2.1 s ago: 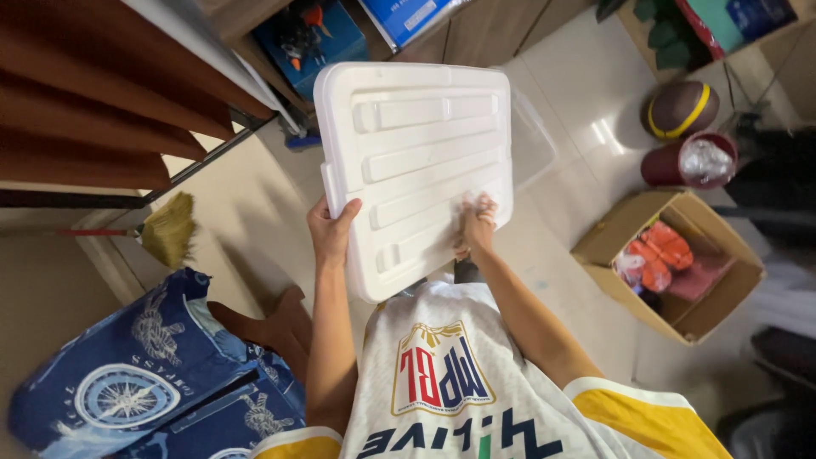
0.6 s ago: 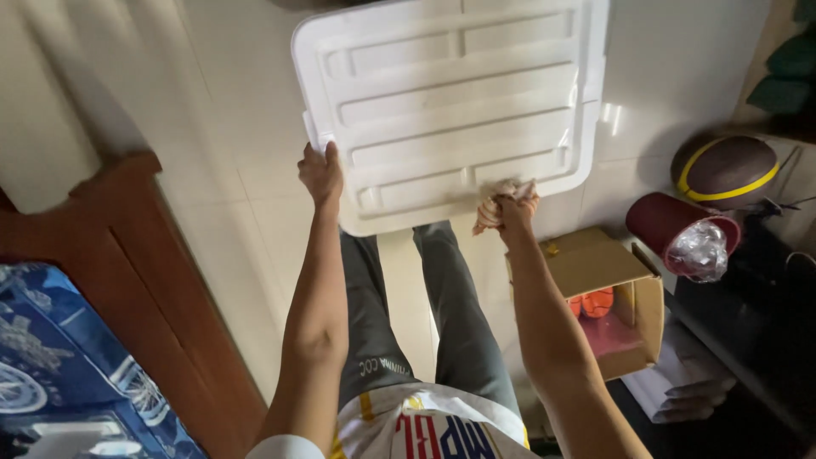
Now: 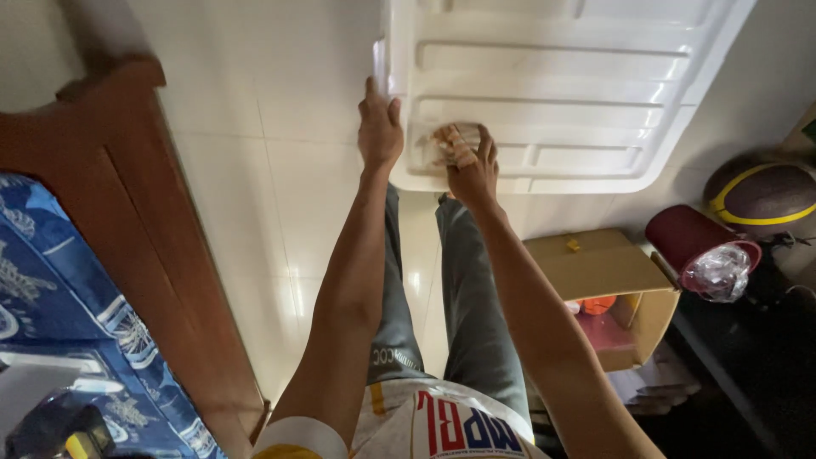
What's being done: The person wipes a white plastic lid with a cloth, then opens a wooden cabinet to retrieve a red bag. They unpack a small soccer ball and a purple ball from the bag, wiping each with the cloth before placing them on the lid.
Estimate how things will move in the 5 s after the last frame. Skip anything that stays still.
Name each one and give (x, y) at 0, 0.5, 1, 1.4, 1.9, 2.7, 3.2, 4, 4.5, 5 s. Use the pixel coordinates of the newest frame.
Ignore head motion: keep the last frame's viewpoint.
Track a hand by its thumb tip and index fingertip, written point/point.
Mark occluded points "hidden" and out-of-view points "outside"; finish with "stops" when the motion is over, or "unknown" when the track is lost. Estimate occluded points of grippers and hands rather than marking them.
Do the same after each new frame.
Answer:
white plastic lid: (548, 57) (541, 59) (566, 78) stops
white cloth with orange stripes: (456, 144) (424, 158) (510, 125) (625, 154) (608, 138) (595, 169) (517, 187) (492, 191) (625, 189) (589, 170)
left hand: (394, 98)/(366, 76) (394, 104)/(379, 86) (411, 119)/(419, 65) (559, 164)/(580, 128) (574, 157)/(604, 115) (481, 177)/(475, 143) (441, 203)/(444, 165) (445, 207)/(433, 167) (533, 210)/(548, 172) (509, 202)/(508, 171)
right hand: (450, 164)/(451, 134) (424, 177)/(418, 139) (502, 142)/(522, 112) (569, 142)/(609, 119) (591, 143)/(625, 126) (593, 178)/(596, 166) (496, 199)/(523, 181) (501, 218)/(498, 190) (617, 201)/(642, 189) (573, 186)/(583, 167)

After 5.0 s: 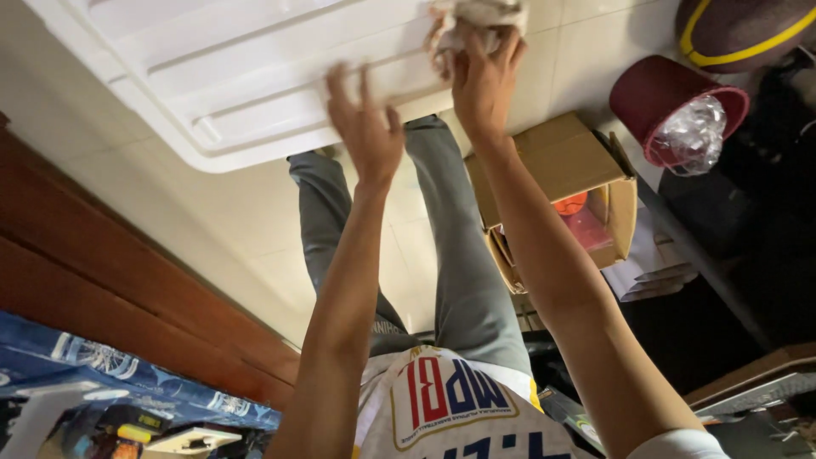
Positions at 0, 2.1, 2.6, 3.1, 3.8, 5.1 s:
white cloth with orange stripes: (472, 26) (251, 42) (196, 63) (151, 80) outside (109, 3)
left hand: (387, 103)/(363, 63) (232, 81)/(173, 52) (147, 121)/(88, 96) (157, 106)/(98, 79) (300, 20)/outside (116, 49)/(46, 9)
right hand: (459, 55)/(462, 24) (249, 19)/(256, 27) unknown

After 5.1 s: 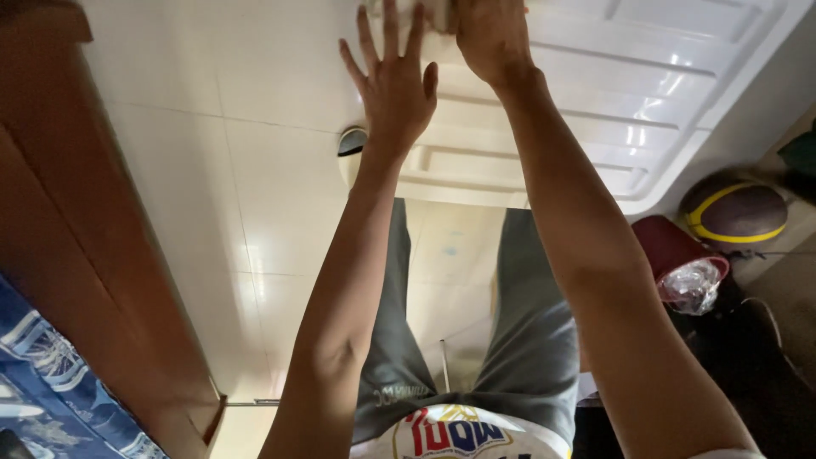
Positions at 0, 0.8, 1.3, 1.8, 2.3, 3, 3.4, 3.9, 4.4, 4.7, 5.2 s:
white cloth with orange stripes: (436, 15) (480, 98) (522, 56) (521, 123) (715, 151) hidden hidden hidden hidden hidden hidden
left hand: (432, 61)/(420, 5) (487, 53)/outside (523, 70)/(515, 10) (543, 140)/(550, 78) outside unknown
right hand: (479, 11)/(464, 0) (472, 114)/(483, 77) (507, 76)/(542, 58) (493, 147)/(521, 119) (783, 112)/(757, 103) unknown

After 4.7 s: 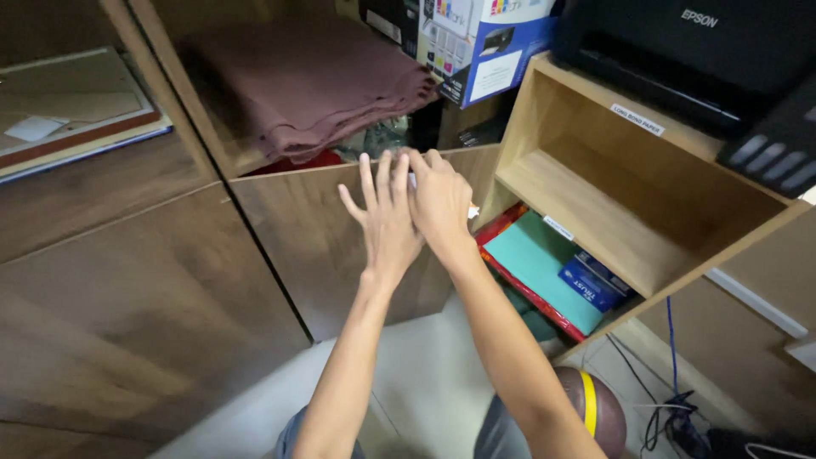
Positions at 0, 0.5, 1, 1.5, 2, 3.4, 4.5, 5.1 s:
white cloth with orange stripes: (469, 209) (514, 265) (545, 419) outside outside (424, 378) (455, 282) (430, 268)
wooden cabinet door: (357, 242) (371, 278) (388, 324) (311, 395) outside (418, 319) stops
red bag: (300, 162) (300, 162) (300, 162) (300, 162) (300, 162) (300, 162) (407, 217) (374, 193)
left hand: (428, 204)/(399, 156) (490, 255)/(427, 208) (545, 417)/(542, 362) outside outside (453, 425)/(431, 388) (436, 228)/(382, 212) (401, 218)/(351, 209)
right hand: (404, 172)/(402, 151) (509, 236)/(524, 223) (537, 398)/(531, 365) outside outside (439, 388)/(433, 368) (436, 245)/(447, 206) (405, 232)/(411, 210)

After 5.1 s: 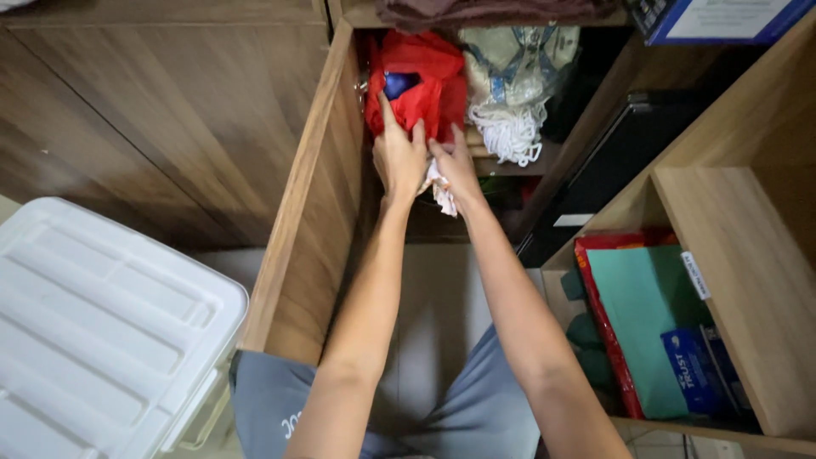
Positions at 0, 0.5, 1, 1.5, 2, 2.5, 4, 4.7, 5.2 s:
white cloth with orange stripes: (440, 189) (442, 183) (442, 182) (454, 174) (484, 200) (511, 252) hidden outside outside
red bag: (418, 84) (426, 92) (423, 94) (427, 99) (447, 132) (477, 129) hidden hidden outside
left hand: (421, 120)/(373, 86) (420, 146)/(409, 139) (429, 157)/(424, 146) (400, 135)/(377, 130) (396, 160)/(420, 155) (414, 171)/(443, 159) outside outside outside
right hand: (430, 139)/(452, 122) (446, 134)/(465, 124) (441, 131)/(441, 124) (479, 136)/(473, 126) (520, 154)/(493, 149) (567, 205)/(552, 184) unknown

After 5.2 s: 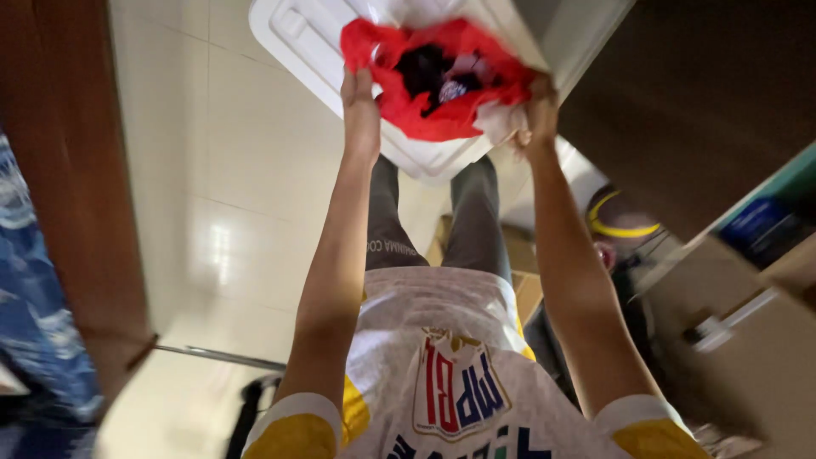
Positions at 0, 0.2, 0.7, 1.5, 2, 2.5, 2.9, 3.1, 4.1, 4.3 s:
white cloth with orange stripes: (502, 124) (485, 128) (470, 118) (451, 105) (450, 107) (471, 185) (523, 227) (549, 250) (669, 310) (645, 351)
red bag: (433, 79) (397, 26) outside outside (502, 103) (528, 259) stops
small black-and-white soccer ball: (472, 69) (453, 63) (451, 58) (431, 47) (402, 58) (453, 160) (478, 194) (510, 239) (587, 273) (649, 293)
left hand: (362, 69)/(360, 53) (364, 40)/(354, 9) (439, 107)/(446, 89) (417, 79)/(424, 17) (354, 55)/(392, 35) (416, 147)/(468, 148) (444, 185)/(476, 177) (496, 241)/(515, 189) (568, 247)/(625, 231) (597, 252)/(623, 212)
right hand: (540, 82)/(528, 79) (519, 83)/(516, 71) (508, 72)/(494, 70) (493, 65)/(486, 56) (485, 69)/(493, 62) (495, 182)/(491, 170) (532, 237)/(534, 230) (557, 277)/(558, 268) (677, 329)/(690, 299) (653, 365)/(702, 316)

